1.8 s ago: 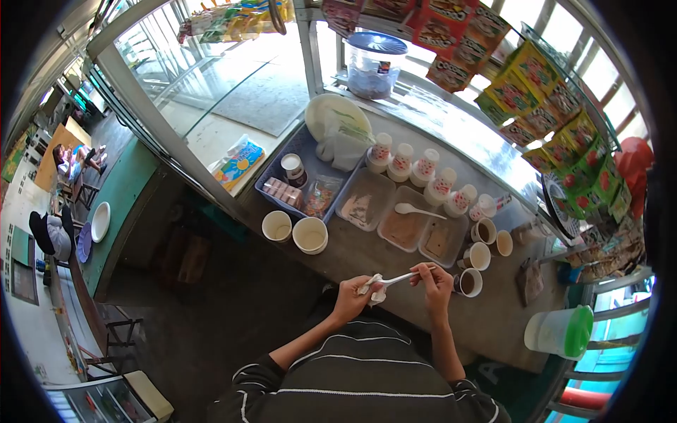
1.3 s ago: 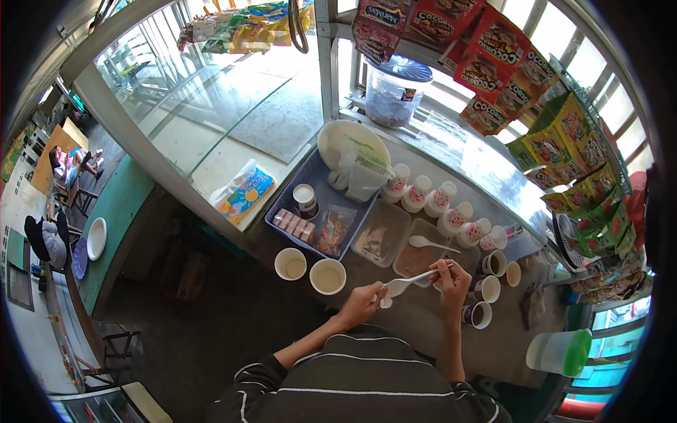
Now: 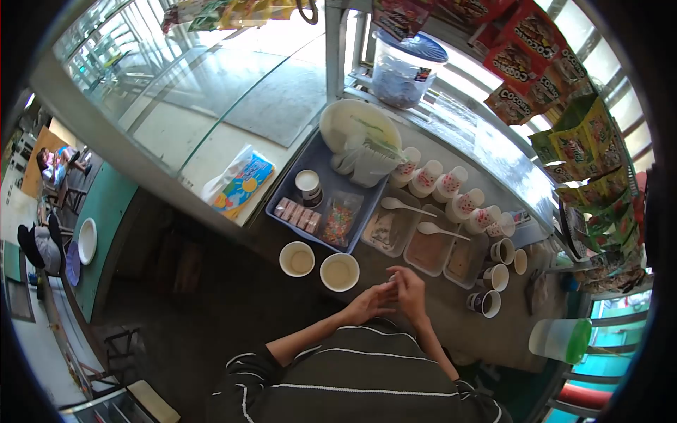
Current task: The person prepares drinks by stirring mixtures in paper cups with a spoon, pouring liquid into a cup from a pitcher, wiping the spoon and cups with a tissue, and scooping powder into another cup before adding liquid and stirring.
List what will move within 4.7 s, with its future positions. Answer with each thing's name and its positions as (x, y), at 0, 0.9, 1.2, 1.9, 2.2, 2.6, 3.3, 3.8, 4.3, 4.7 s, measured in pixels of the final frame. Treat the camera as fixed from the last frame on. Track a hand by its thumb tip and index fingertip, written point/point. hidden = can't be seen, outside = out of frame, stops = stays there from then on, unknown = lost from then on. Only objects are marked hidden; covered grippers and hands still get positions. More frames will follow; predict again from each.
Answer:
crumpled white tissue: (391, 281) hidden hidden (386, 285) hidden hidden hidden hidden (365, 266) (382, 266)
printed paper coffee cup: (340, 272) (337, 274) (349, 265) (365, 257) stops
printed paper coffee cup: hidden hidden (331, 280) (334, 274) (336, 275) (336, 279) (334, 269) (326, 255) (332, 252) (342, 258)
left hand: (381, 285)/(398, 283) (344, 292)/(319, 263) (346, 292)/(321, 261) (342, 291)/(318, 262) (342, 293)/(320, 263) (343, 297)/(319, 268) (355, 291)/(319, 237) (319, 258)/(306, 240) (315, 245)/(303, 242) (339, 260)/(312, 245)
right hand: (397, 274)/(391, 270) (356, 289)/(354, 284) (368, 280)/(366, 273) (376, 277)/(375, 270) (356, 292)/(349, 287) (355, 295)/(347, 290) (360, 278)/(353, 266) (343, 289)/(359, 243) (377, 276)/(365, 237) (384, 274)/(379, 249)

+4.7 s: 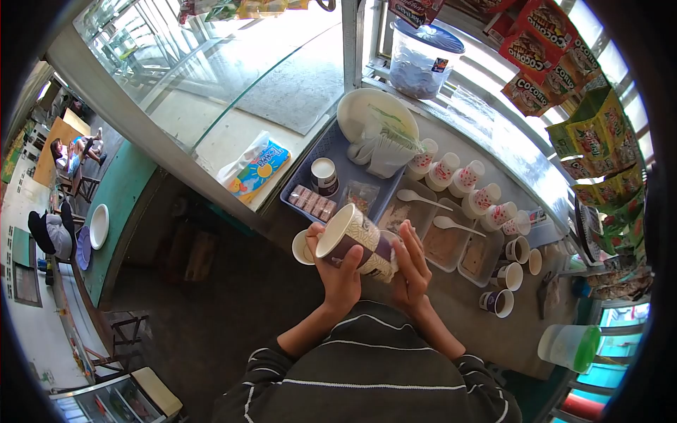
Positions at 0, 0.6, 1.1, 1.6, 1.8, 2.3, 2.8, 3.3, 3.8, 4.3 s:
crumpled white tissue: (397, 254) hidden hidden (376, 263) (380, 273) (392, 253) (378, 275) (419, 253) (391, 241) hidden
printed paper coffee cup: (355, 243) (349, 244) (351, 237) (340, 246) (345, 244) (348, 248) (347, 245) (334, 236) (357, 257) (363, 287)
left hand: (352, 245)/(326, 229) (348, 242)/(326, 229) (324, 246)/(317, 226) (319, 249)/(315, 231) (315, 245)/(325, 230) (339, 262)/(318, 226) (309, 245)/(330, 222) (294, 230)/(326, 210) (364, 278)/(325, 235) (395, 315)/(338, 276)
right hand: (398, 262)/(394, 236) (380, 271)/(382, 246) (383, 261)/(378, 238) (368, 280)/(363, 261) (357, 285)/(349, 275) (373, 279)/(379, 247) (362, 291)/(372, 263) (426, 238)/(410, 221) (408, 231)/(385, 223) (414, 251)/(377, 241)

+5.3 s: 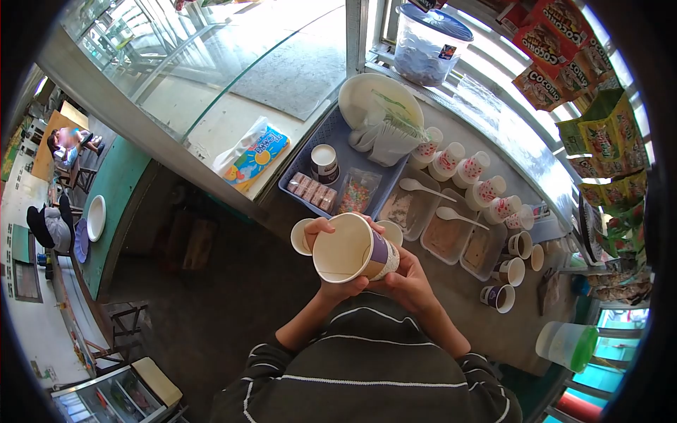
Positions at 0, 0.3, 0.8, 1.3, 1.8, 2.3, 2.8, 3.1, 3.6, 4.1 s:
crumpled white tissue: hidden (371, 282) (372, 266) (379, 258) (382, 259) (382, 263) (382, 267) stops
printed paper coffee cup: (354, 250) (351, 246) (339, 234) (336, 233) (340, 244) (346, 241) stops
left hand: (369, 283)/(331, 223) (361, 278)/(328, 219) (344, 251)/(304, 213) (336, 239)/(296, 219) (346, 263)/(297, 231) (346, 262)/(308, 224) (345, 262)/(312, 220) (354, 264)/(319, 223) (356, 270)/(319, 220) (372, 262)/(360, 213)
right hand: (388, 276)/(371, 239) (394, 279)/(367, 245) (379, 273)/(358, 253) (379, 263)/(379, 242) (373, 264)/(381, 250) (377, 265)/(381, 263) (381, 267)/(388, 267) (383, 269)/(388, 271) (391, 263)/(390, 263) (384, 268)/(386, 268)

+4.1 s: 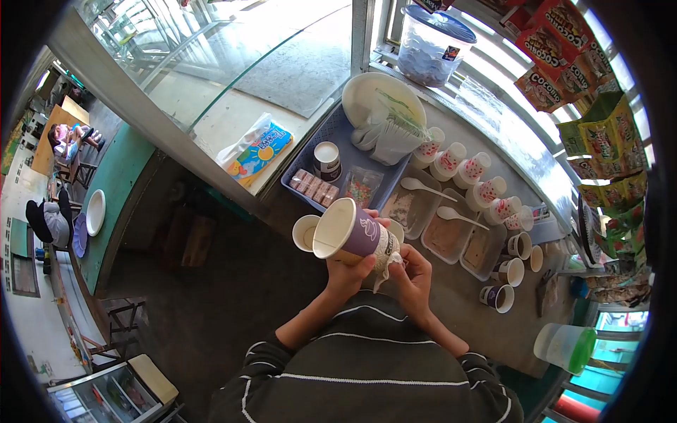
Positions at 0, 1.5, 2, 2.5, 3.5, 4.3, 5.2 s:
crumpled white tissue: (389, 264) (400, 264) (401, 265) (405, 264) (403, 255) (381, 267) (365, 271)
printed paper coffee cup: (354, 235) (368, 232) (367, 232) (363, 231) (336, 228) (353, 267) (440, 275)
left hand: (376, 257)/(364, 209) (388, 254)/(379, 209) (388, 263)/(378, 206) (371, 253)/(366, 202) (323, 232)/(341, 202) (381, 281)/(331, 247) (449, 295)/(435, 261)
right hand: (387, 264)/(388, 264) (403, 258)/(404, 262) (404, 259)/(406, 260) (406, 256)/(405, 253) (413, 248)/(414, 247) (384, 275)/(385, 268) (463, 294)/(464, 303)

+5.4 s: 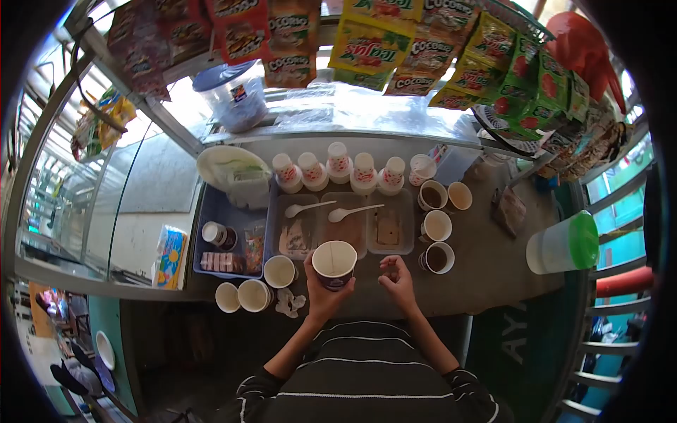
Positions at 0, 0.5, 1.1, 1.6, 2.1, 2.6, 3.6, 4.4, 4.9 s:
white plastic spoon: (349, 211) (349, 211) (350, 217) (351, 227) (358, 227) (358, 225) (349, 236) stops
printed paper coffee cup: (334, 264) (314, 283) (331, 273) (328, 272) (329, 265) (330, 267) stops
left hand: (353, 279)/(318, 250) (328, 297)/(301, 274) (344, 287)/(318, 259) (340, 285)/(314, 260) (341, 278)/(315, 255) (341, 278)/(316, 258) (341, 281)/(317, 258) stops
right hand: (379, 278)/(383, 261) (377, 208)/(391, 194) (365, 212)/(363, 209) (368, 215)/(368, 217) (376, 218)/(375, 219) (376, 214)/(377, 217) (365, 222)/(366, 222) (362, 226)/(361, 226) (368, 221)/(365, 224)

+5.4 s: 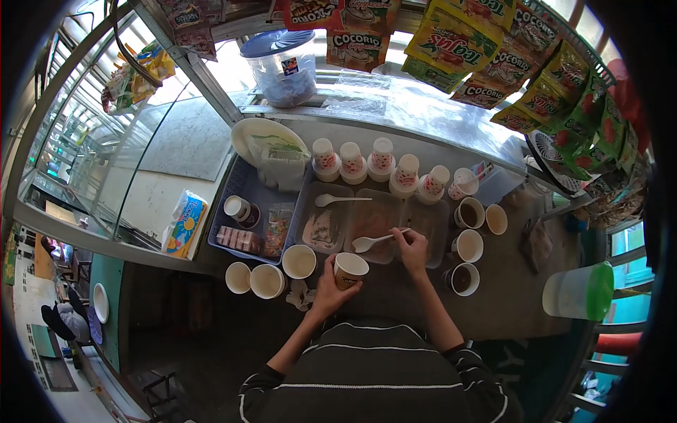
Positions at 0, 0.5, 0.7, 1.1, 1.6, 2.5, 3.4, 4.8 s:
white plastic spoon: (374, 240) (377, 238) (380, 236) (370, 252) (376, 240) (381, 237) (369, 254) (377, 241)

